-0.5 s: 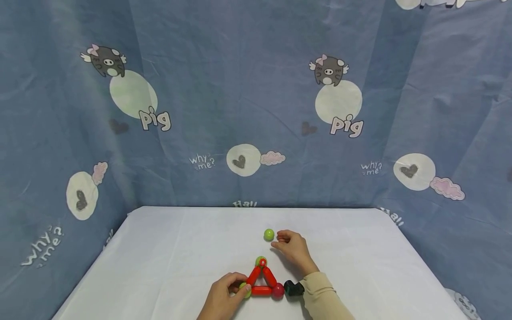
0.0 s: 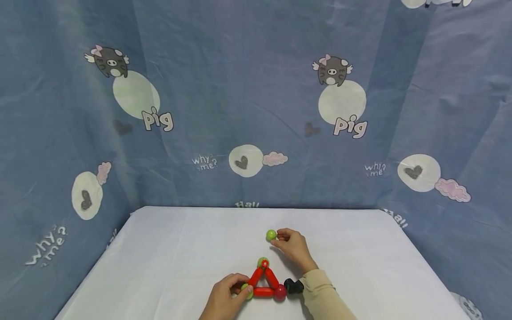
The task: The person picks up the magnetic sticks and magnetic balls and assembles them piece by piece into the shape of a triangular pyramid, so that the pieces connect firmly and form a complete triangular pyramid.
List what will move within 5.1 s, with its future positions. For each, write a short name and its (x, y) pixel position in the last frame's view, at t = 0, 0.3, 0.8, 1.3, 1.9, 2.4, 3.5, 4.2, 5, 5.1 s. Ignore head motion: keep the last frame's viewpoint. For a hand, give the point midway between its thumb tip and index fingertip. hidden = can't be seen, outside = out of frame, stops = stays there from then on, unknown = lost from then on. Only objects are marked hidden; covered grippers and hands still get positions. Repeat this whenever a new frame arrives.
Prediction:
green magnetic ball: (271, 236) (271, 235) (270, 235) (271, 236) (274, 236) (275, 236) (268, 246) (268, 256) (265, 261) (265, 261)
right hand: (267, 237) (265, 235) (262, 234) (264, 235) (267, 235) (267, 234) (260, 245) (259, 254) (256, 260) (256, 260)

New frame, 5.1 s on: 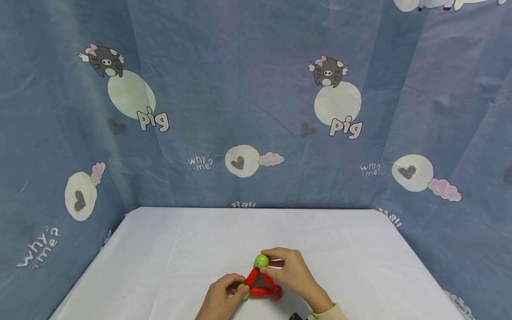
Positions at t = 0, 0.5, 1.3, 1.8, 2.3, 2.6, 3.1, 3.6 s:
right hand: (253, 260) (252, 261) (250, 264) (249, 265) (255, 269) (256, 275) stops

